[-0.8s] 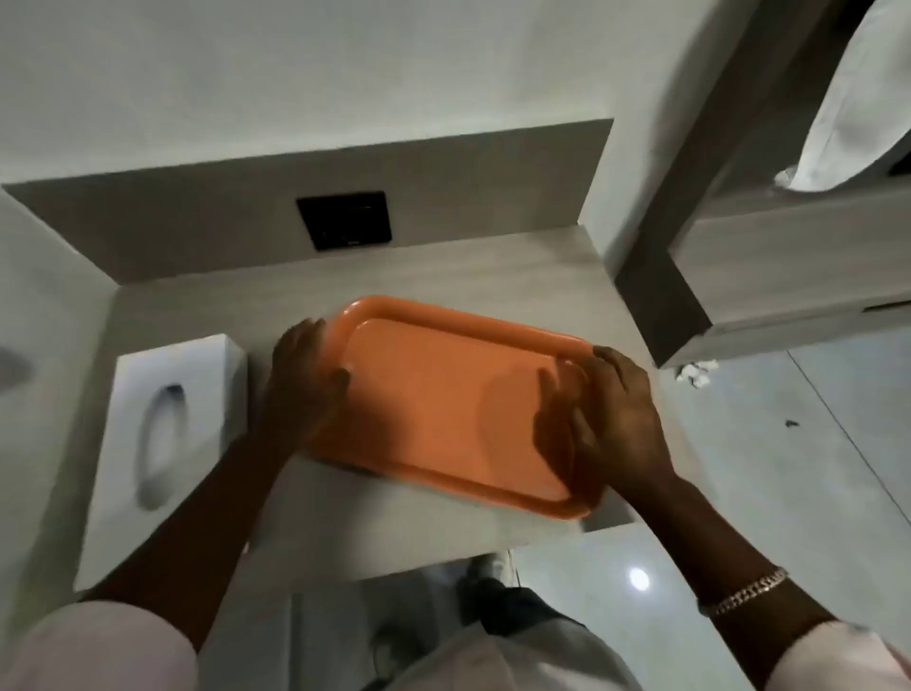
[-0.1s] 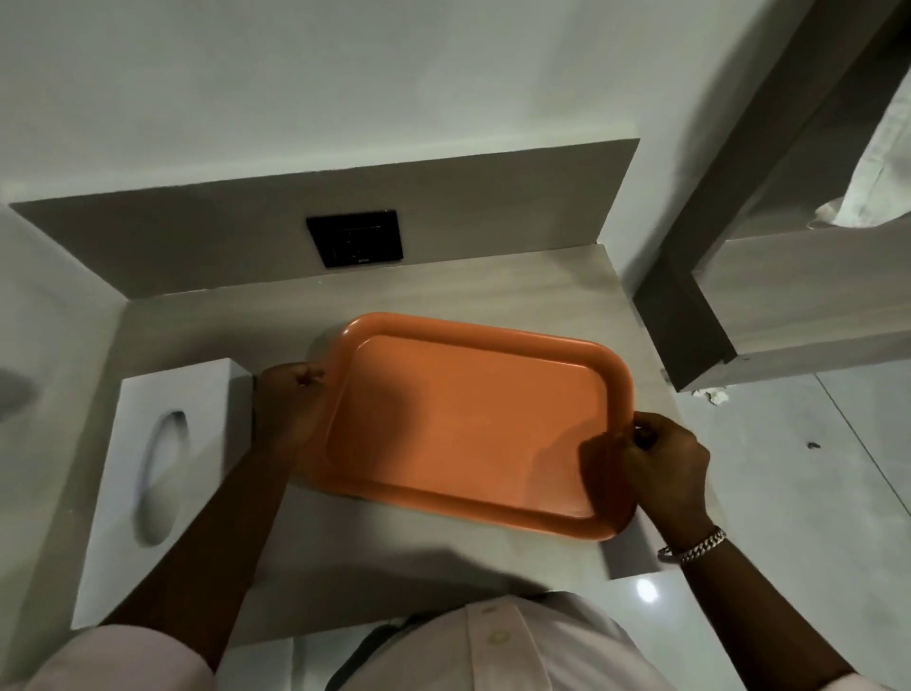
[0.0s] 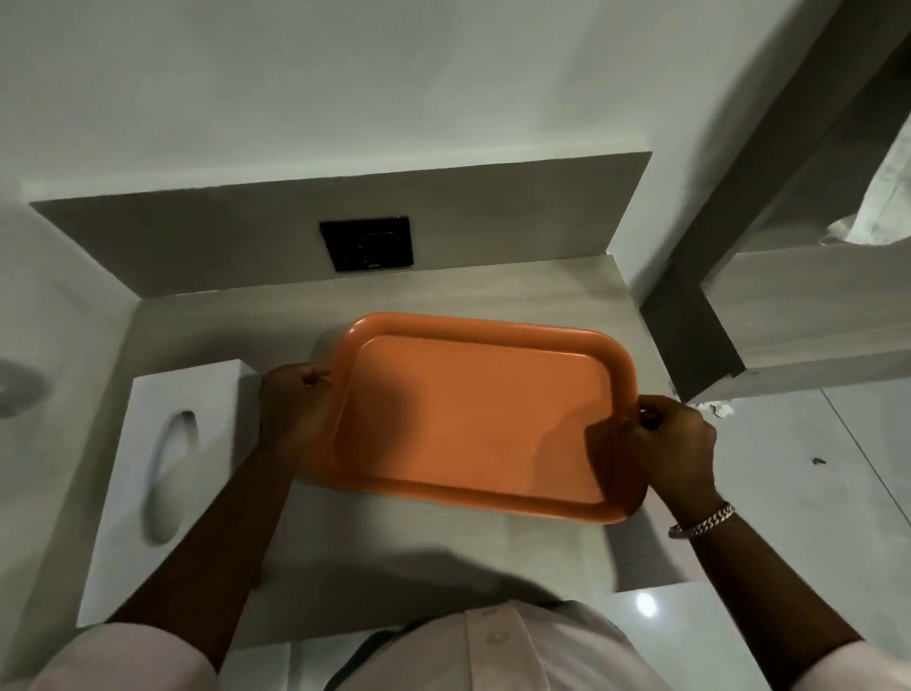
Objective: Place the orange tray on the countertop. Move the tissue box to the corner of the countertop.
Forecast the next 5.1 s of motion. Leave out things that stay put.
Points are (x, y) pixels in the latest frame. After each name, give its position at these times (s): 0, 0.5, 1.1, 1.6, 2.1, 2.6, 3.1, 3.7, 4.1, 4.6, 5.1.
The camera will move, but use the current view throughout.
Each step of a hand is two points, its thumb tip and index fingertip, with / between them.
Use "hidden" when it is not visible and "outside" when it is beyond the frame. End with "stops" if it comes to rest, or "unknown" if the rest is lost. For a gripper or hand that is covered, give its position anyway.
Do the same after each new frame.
orange tray: (481, 417) (465, 364) (458, 361) (461, 362) (455, 339) (453, 329) (464, 327) stops
white tissue box: (172, 477) (172, 477) (172, 477) (172, 477) (172, 477) (172, 477) (172, 477) (177, 477) (163, 462) (118, 435) (114, 439)
left hand: (328, 381)/(338, 370) (323, 364)/(328, 352) (394, 378)/(363, 336) (444, 486)/(420, 421) (442, 454)/(416, 393) (434, 444)/(407, 383) (324, 449)/(267, 399) (250, 480)/(118, 469) (231, 474)/(103, 454) (184, 447)/(59, 425) (176, 452)/(82, 433)
right hand: (637, 425)/(626, 417) (598, 336)/(594, 341) (529, 376)/(553, 340) (477, 479)/(489, 418) (471, 447)/(484, 387) (470, 432)/(482, 376) (355, 487)/(344, 418) (298, 529)/(273, 464) (294, 532)/(277, 466) stops

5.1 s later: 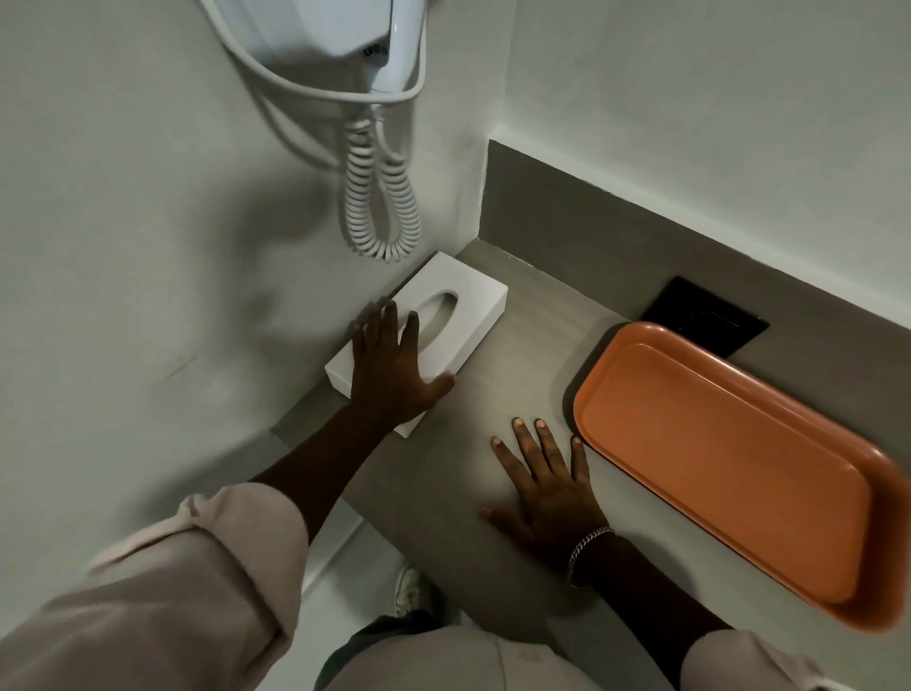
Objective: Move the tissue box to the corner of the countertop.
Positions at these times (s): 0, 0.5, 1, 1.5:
white tissue box: (423, 333) (419, 333) (431, 308) (462, 278)
left hand: (456, 376)/(411, 315) (403, 454)/(398, 385) (416, 430)/(412, 355) (446, 387)/(442, 318)
right hand: (481, 504)/(496, 440) (426, 423)/(425, 356) (431, 403)/(436, 334) (460, 361)/(466, 297)

